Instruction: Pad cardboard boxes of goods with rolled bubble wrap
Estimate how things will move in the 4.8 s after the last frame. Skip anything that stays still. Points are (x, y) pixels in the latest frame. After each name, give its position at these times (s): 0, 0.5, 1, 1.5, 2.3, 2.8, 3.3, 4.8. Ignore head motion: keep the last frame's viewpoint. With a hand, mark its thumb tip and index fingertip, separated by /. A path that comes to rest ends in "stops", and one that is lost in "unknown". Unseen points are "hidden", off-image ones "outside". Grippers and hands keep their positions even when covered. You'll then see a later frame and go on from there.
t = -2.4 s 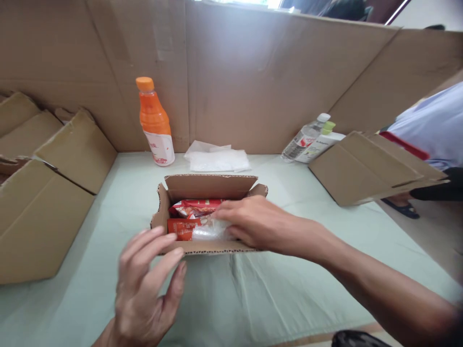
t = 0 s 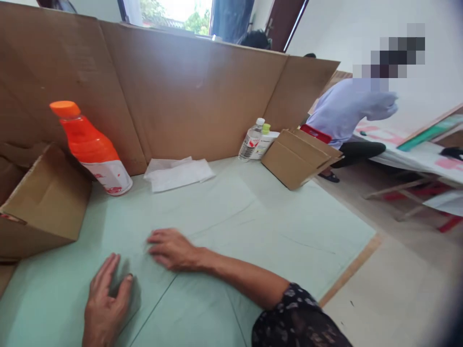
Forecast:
cardboard box with white carton: (298, 157) (299, 157) (286, 179) (216, 234) (159, 209) (156, 210) (153, 211) (163, 209)
long bubble wrap strip: (182, 175) (182, 175) (182, 175) (182, 175) (182, 175) (213, 173) (239, 221) (255, 236)
left hand: (128, 272)/(117, 255) (160, 285)/(162, 270) (161, 284)/(160, 269) (172, 293)/(149, 262) (151, 247)/(136, 243) (151, 248)/(138, 246) (151, 250)/(137, 248) (150, 249)/(138, 244)
right hand: (155, 255)/(150, 249) (302, 151)/(311, 162) (299, 179)/(294, 178) (288, 230)/(275, 217) (211, 193)/(205, 194) (223, 176)/(226, 178) (260, 244)/(271, 254) (216, 230)/(210, 209)

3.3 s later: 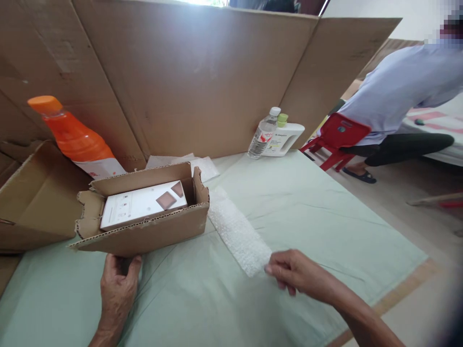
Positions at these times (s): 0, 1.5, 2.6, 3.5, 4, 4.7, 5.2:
cardboard box with white carton: (145, 212) (147, 215) (163, 195) stops
long bubble wrap strip: (239, 231) (255, 253) (248, 279) outside outside outside outside
bubble wrap strip: hidden (249, 214) (249, 214) (249, 214) (226, 233) outside outside
left hand: (140, 254)/(129, 249) (136, 254)/(126, 247) (190, 310)/(188, 270) (152, 291)/(163, 276) (163, 322)/(171, 303) (162, 342)/(168, 301) outside/(170, 328)
right hand: (262, 262)/(275, 275) (208, 241)/(204, 215) (254, 278)/(260, 274) outside (249, 258)/(238, 251) outside outside

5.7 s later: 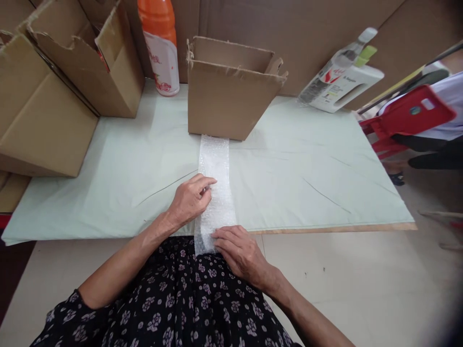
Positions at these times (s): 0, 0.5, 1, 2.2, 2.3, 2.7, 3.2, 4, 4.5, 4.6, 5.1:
long bubble wrap strip: (215, 195) (215, 198) (216, 189) (218, 187) (218, 188) (218, 189) (220, 179) (219, 181) (219, 185) (219, 185) (211, 183)
bubble wrap strip: (219, 210) (213, 209) (215, 198) (214, 189) (213, 189) (214, 190) (219, 178) (218, 174) (219, 173) (219, 173) (211, 165)
left hand: (206, 189)/(216, 183) (193, 192)/(201, 175) (198, 227)/(205, 218) (194, 224)/(193, 226) (194, 225)/(193, 226) (193, 224)/(192, 225) (202, 202)/(206, 189) (204, 195)/(207, 184) (204, 193)/(207, 180) (206, 188)/(207, 176) (209, 183)/(204, 172)
right hand: (221, 245)/(212, 247) (235, 248)/(220, 237) (228, 225)/(222, 215) (228, 166)/(228, 171) (229, 164)/(231, 170) (229, 165)/(230, 166) (222, 221)/(217, 208) (224, 206)/(221, 196) (228, 195)/(225, 185) (223, 198)/(221, 186) (221, 184)/(216, 180)

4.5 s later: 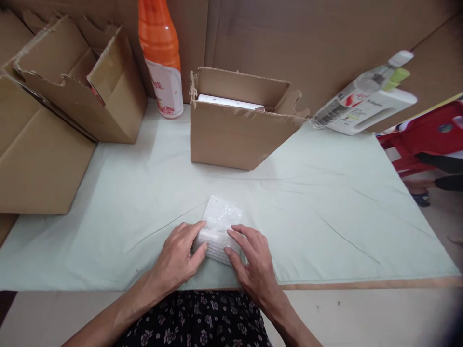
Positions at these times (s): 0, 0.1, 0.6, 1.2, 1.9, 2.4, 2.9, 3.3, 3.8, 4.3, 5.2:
cardboard box with white carton: (239, 120) (239, 120) (239, 120) (239, 120) (239, 120) (246, 121) (244, 117) (246, 118) (246, 115) (246, 112) (251, 105)
long bubble wrap strip: (219, 233) (220, 233) (211, 233) (215, 231) (235, 218) (299, 99) (284, 106) (288, 117) (289, 117) (282, 112) (53, 106)
bubble wrap strip: (218, 241) (218, 240) (211, 235) (215, 231) (235, 218) (299, 99) (284, 106) (288, 117) (289, 117) (282, 112) (53, 106)
left hand: (202, 241)/(206, 224) (205, 235)/(206, 218) (207, 234)/(203, 212) (205, 234)/(209, 201) (215, 215)/(218, 168) (214, 117)/(231, 66) (214, 119)/(230, 76) (213, 121)/(228, 81) (213, 123)/(227, 86) (214, 124)/(228, 86) (211, 125)/(210, 75)
right hand: (229, 248)/(226, 236) (223, 250)/(222, 235) (222, 235)/(216, 225) (224, 228)/(218, 213) (257, 206)/(252, 193) (310, 86)/(315, 85) (291, 94)/(291, 96) (285, 107)/(287, 113) (292, 107)/(287, 110) (285, 102)/(287, 98) (325, 86)/(312, 92)

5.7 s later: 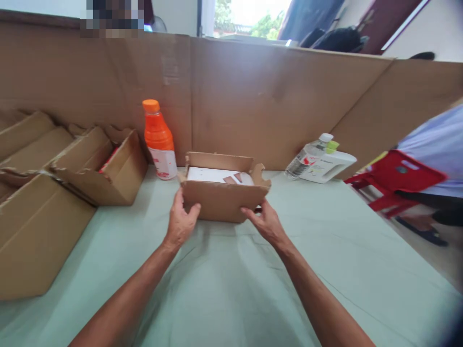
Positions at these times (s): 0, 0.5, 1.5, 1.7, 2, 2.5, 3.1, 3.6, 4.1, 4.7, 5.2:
small bubble wrap roll: hidden hidden hidden hidden hidden (101, 156) (101, 156) (101, 156) (101, 156) (101, 156) (113, 157)
cardboard box with white carton: (222, 189) (91, 245) (33, 234) stops
long bubble wrap strip: (246, 179) (246, 179) (246, 179) (246, 179) (246, 179) (246, 179) (107, 182) (97, 179) (101, 164) (203, 168) (203, 168)
bubble wrap strip: (246, 179) (246, 179) (246, 179) (246, 179) (246, 179) (246, 179) (107, 182) (97, 179) (101, 164) (203, 168) (203, 168)
left hand: (198, 202)/(191, 184) (89, 305)/(50, 293) (100, 304)/(83, 289) (102, 315)/(93, 295) (124, 301)/(128, 280) (167, 241)/(175, 234) stops
right hand: (246, 208)/(250, 199) (147, 226)/(147, 207) (111, 285)/(112, 258) outside/(97, 325) (172, 292)/(165, 271) (126, 225)/(117, 226) (77, 177)/(79, 179) (64, 176)/(72, 180) (76, 148)/(79, 152) (121, 143)/(119, 146) (116, 155)/(116, 158)

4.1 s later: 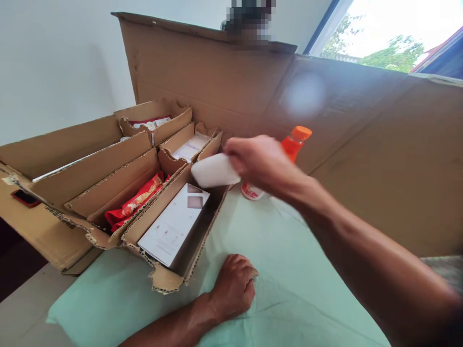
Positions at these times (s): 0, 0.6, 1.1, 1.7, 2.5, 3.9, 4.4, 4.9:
small bubble wrap roll: (235, 171) (235, 171) (226, 168) (324, 161) hidden (280, 196) stops
long bubble wrap strip: (215, 171) (305, 215) stops
bubble wrap strip: (215, 171) (305, 215) stops
folded bubble wrap piece: (191, 147) (191, 147) (191, 147) (191, 147) (187, 150) (272, 212) (262, 214) (261, 212)
left hand: (250, 285)/(260, 281) (250, 286)/(261, 283) (251, 285)/(261, 283) (248, 285)/(260, 284) (253, 287)/(258, 284) (118, 174)/(124, 167) (176, 181)/(172, 185) (168, 194)/(159, 196)
right hand: (234, 161)/(227, 163) (261, 166)/(252, 166) (229, 167)/(225, 168) (327, 166)/(321, 160) (192, 149)/(194, 145) (290, 220)/(281, 207) (271, 218)/(269, 221) (263, 225)/(258, 216)

